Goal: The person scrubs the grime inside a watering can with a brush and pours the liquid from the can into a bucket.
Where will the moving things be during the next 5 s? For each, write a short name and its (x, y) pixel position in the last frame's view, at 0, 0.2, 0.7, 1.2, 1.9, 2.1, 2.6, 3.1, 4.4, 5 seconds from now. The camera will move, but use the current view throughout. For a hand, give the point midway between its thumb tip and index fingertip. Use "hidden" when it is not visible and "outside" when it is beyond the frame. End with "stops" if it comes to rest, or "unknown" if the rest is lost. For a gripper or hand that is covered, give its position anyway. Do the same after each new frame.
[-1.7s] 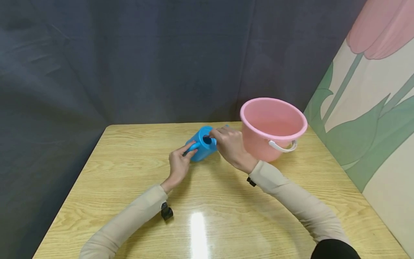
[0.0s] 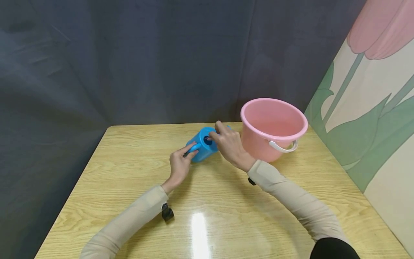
right hand: (214, 137) (213, 139) (211, 136) (212, 133) (218, 126) (215, 129) (220, 124) (214, 131) (221, 127) (222, 126)

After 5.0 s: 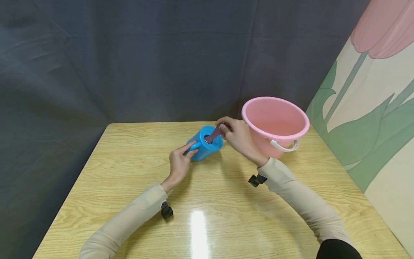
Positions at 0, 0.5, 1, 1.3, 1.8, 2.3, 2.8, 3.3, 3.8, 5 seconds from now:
right hand: (223, 125) (223, 133) (218, 127) (221, 134) (219, 127) (220, 130) (220, 137) (220, 131) (218, 137) (216, 135)

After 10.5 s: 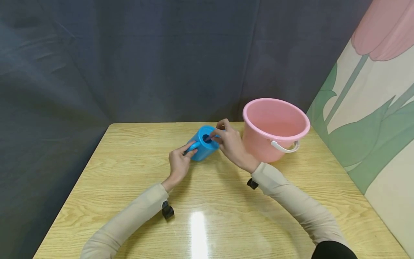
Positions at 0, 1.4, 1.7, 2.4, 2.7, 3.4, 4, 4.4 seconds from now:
maroon scrub brush: (210, 137) (212, 135) (210, 138) (214, 135) (214, 133) (214, 132) stops
right hand: (216, 137) (220, 127) (217, 130) (220, 127) (221, 125) (221, 123) (222, 122) (224, 120)

